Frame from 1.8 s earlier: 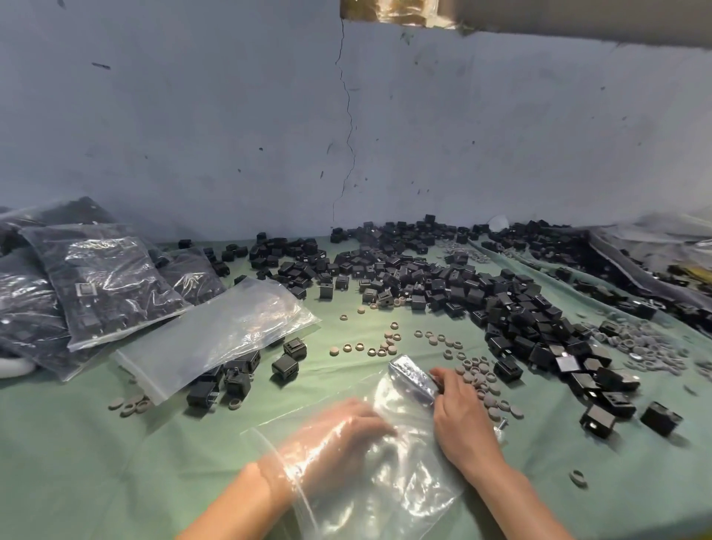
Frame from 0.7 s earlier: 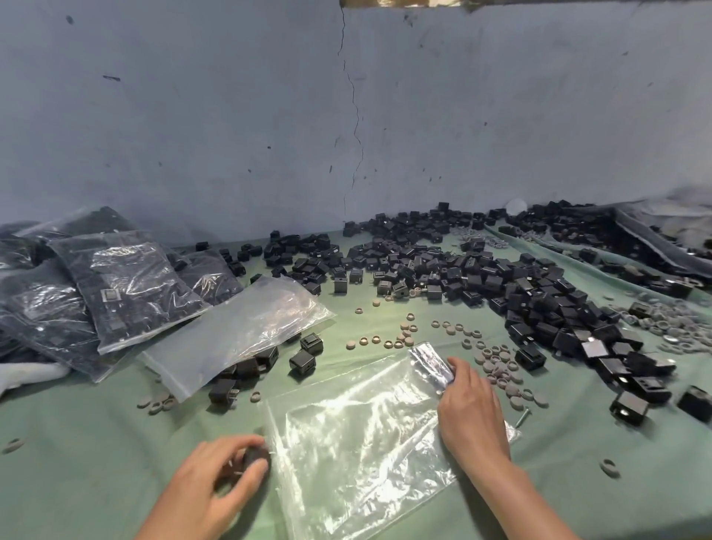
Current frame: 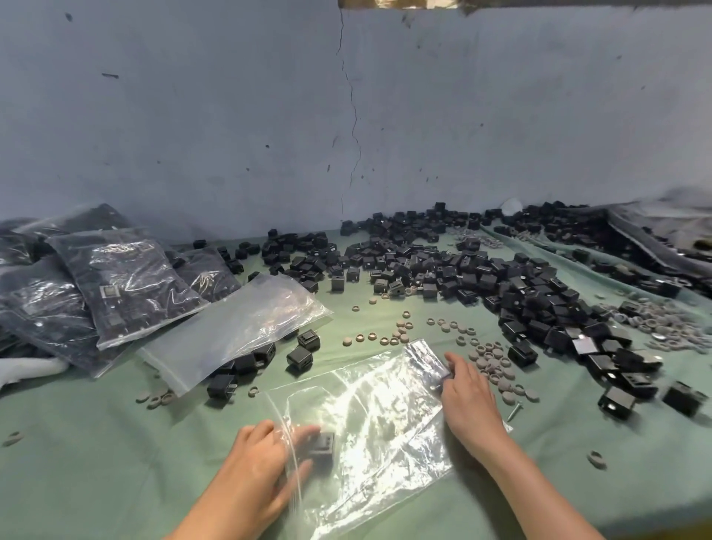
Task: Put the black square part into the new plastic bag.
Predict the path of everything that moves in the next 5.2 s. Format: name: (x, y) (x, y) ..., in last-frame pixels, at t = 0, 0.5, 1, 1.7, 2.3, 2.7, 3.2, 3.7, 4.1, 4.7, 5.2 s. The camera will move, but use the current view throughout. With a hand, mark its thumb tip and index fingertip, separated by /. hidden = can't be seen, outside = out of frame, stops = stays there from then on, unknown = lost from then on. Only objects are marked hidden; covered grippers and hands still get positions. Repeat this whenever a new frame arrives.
clear zip bag: (367, 434) (364, 433) (368, 439) (370, 440) (369, 439) (371, 435) (353, 420) stops
black square part: (322, 444) (376, 417) (405, 419) (455, 397) (459, 384) (446, 383) stops
black square part: hidden hidden hidden hidden hidden hidden (243, 365) (247, 359) (239, 383) (240, 401) (247, 423)
handful of black square parts: (234, 375) (234, 375) (234, 375) (234, 375) (234, 375) (234, 375) (220, 376) (220, 379) (220, 382) (220, 387) (213, 402)
stack of empty zip bags: (234, 331) (234, 331) (234, 331) (234, 331) (234, 331) (234, 331) (234, 331) (229, 323) (217, 347) stops
left hand: (317, 475)/(325, 445) (382, 429)/(385, 410) (392, 441)/(408, 417) (442, 425)/(462, 397) (445, 417)/(461, 382) (417, 415)/(433, 403) (228, 391)/(201, 373) (264, 360)/(252, 348) (254, 388)/(240, 375) (248, 411)/(242, 389) (262, 433)/(250, 421)
right hand: (451, 378)/(447, 350) (447, 381)/(448, 353) (469, 381)/(455, 361) (468, 385)/(446, 373) (472, 388)/(451, 366) (466, 386)/(457, 360) (450, 387)/(449, 362) stops

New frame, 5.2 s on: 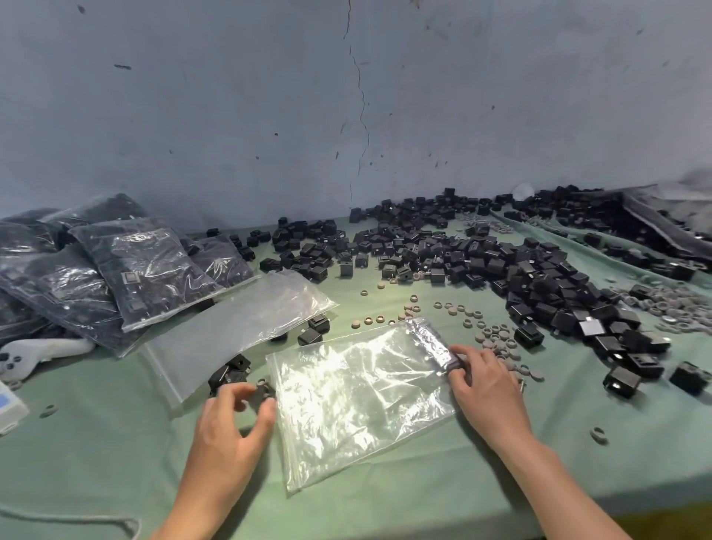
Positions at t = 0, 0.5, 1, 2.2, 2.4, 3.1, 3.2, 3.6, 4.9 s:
clear zip bag: (359, 399) (363, 396) (365, 393) (374, 404) (375, 402) (379, 404) (379, 403) (378, 404) (371, 417)
black square part: (261, 395) (299, 392) (329, 399) (449, 389) (452, 392) (466, 380) (466, 380) (465, 378) (471, 391)
left hand: (275, 404)/(264, 394) (289, 395)/(311, 396) (323, 427)/(325, 380) (472, 408)/(452, 391) (447, 405)/(452, 389) (475, 393)/(450, 386) (467, 393)/(452, 380) (464, 382)/(460, 374) (462, 398)/(465, 394)
right hand: (458, 365)/(455, 344) (459, 366)/(454, 346) (459, 364)/(453, 346) (465, 363)/(463, 364) (473, 362)/(461, 365) (493, 368)/(473, 355) (493, 369)/(473, 355) (493, 369)/(473, 356) (500, 370)/(482, 352)

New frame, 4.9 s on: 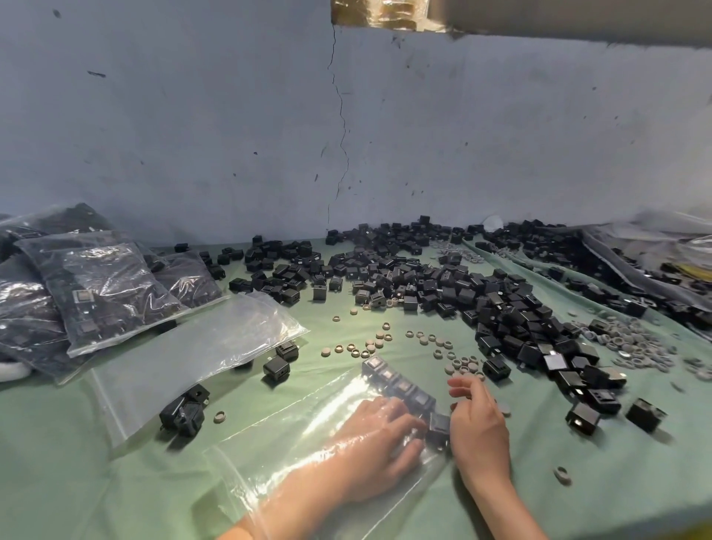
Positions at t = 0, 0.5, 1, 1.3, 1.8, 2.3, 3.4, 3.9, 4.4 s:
clear zip bag: (336, 457) (336, 458) (334, 460) (334, 461) (333, 458) (334, 460) (368, 435) (392, 417) (392, 417)
black square part: (438, 429) (438, 423) (434, 417) (433, 416) (433, 415) (432, 415) hidden hidden hidden
handful of black square parts: (185, 411) (185, 411) (185, 411) (185, 411) (185, 411) (185, 411) (185, 411) (204, 394) (229, 358)
left hand: (429, 437)/(433, 431) (430, 445)/(441, 438) (424, 437)/(432, 429) (419, 458)/(425, 427) (426, 443)/(440, 420) (423, 439)/(440, 429) (257, 415)/(268, 422) (226, 396)/(209, 363) (224, 342)/(234, 353)
right hand: (468, 405)/(451, 386) (462, 405)/(442, 393) (454, 401)/(436, 396) (454, 401)/(436, 397) (452, 394)/(445, 385) (453, 391)/(441, 382) (403, 368)/(408, 342) (316, 355)/(321, 337) (238, 360)/(266, 326)

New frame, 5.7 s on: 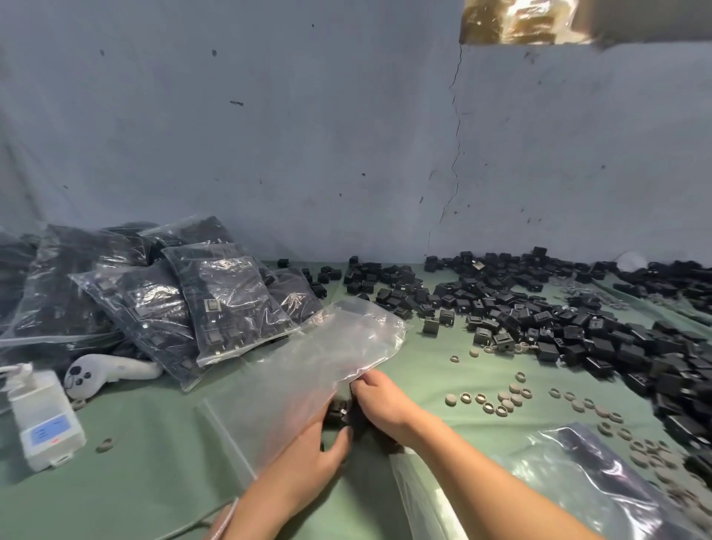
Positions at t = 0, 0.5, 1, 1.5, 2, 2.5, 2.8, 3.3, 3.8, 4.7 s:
clear zip bag: (540, 495) (540, 495) (549, 522) (550, 525) (555, 531) outside outside outside outside outside
handful of black square parts: (347, 414) (378, 430) (369, 439) (379, 452) (329, 395) (319, 448) (323, 461) (378, 451) (408, 467) (373, 460)
stack of empty zip bags: (300, 381) (313, 376) (324, 392) stops
left hand: (349, 430)/(347, 386) (403, 451)/(380, 383) (384, 440)/(375, 411) (398, 459)/(386, 430) (310, 359)/(327, 375) (297, 415)/(322, 406) (296, 420)/(322, 419) (364, 408)/(385, 416) (422, 466)/(404, 438) (362, 410)/(377, 425)
right hand: (357, 388)/(335, 386) (436, 404)/(411, 387) (428, 463)/(417, 452) (437, 461)/(427, 459) (440, 458)/(430, 462) (443, 458)/(433, 461) (444, 461)/(434, 465) (446, 456)/(437, 466) (454, 448)/(448, 470) outside/(465, 520)

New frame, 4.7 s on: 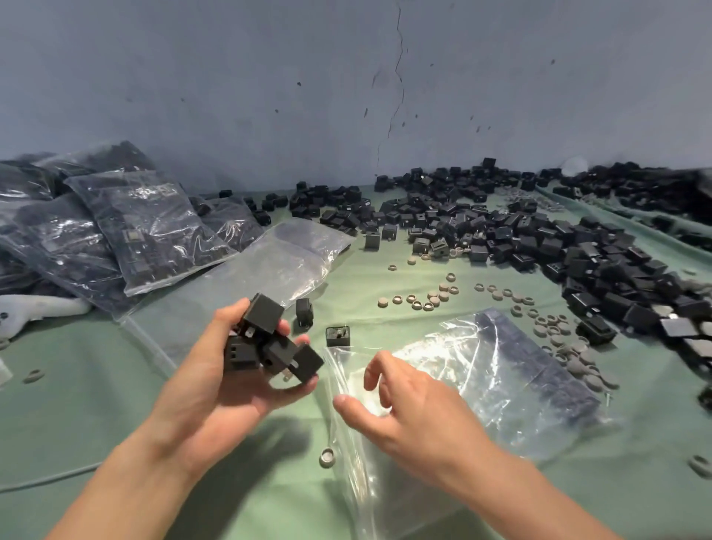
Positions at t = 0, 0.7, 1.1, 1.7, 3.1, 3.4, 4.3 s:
handful of black square parts: (270, 343) (257, 337) (340, 421) (350, 394) (385, 395) (391, 401) (400, 394)
left hand: (261, 303)/(280, 316) (291, 326)/(265, 315) (364, 456)/(368, 401) (365, 345)/(356, 369) (386, 396)/(374, 328) (393, 380)/(391, 337) (398, 379)/(395, 362)
right hand: (336, 403)/(369, 387) (376, 379)/(389, 395) (362, 367)/(380, 389) (351, 351)/(382, 377) (511, 301)/(496, 303) (504, 313)/(494, 301) (506, 311)/(495, 301)

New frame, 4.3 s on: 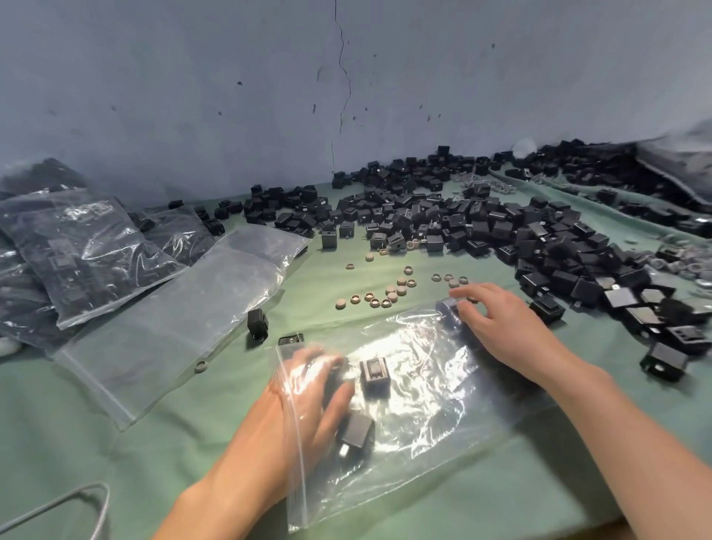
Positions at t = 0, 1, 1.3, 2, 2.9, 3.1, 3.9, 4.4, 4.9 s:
clear zip bag: (406, 406) (407, 405) (405, 402) (393, 389) (398, 390) stops
handful of black square parts: (354, 399) (399, 358) hidden hidden hidden hidden (404, 356) (425, 363) (422, 349)
left hand: (348, 384)/(348, 365) (409, 363)/(416, 333) (425, 377)/(419, 323) (442, 362)/(438, 323) (435, 351)/(444, 310) (435, 342)/(441, 321) (422, 366)/(414, 344) (430, 371)/(431, 368) (429, 372)/(447, 343)
right hand: (458, 299)/(448, 290) (466, 301)/(446, 294) (467, 280)/(470, 255) (464, 300)/(439, 280) (445, 313)/(432, 316) (435, 322)/(431, 325) (445, 321)/(432, 328) (452, 316)/(435, 329) (456, 316)/(435, 327)

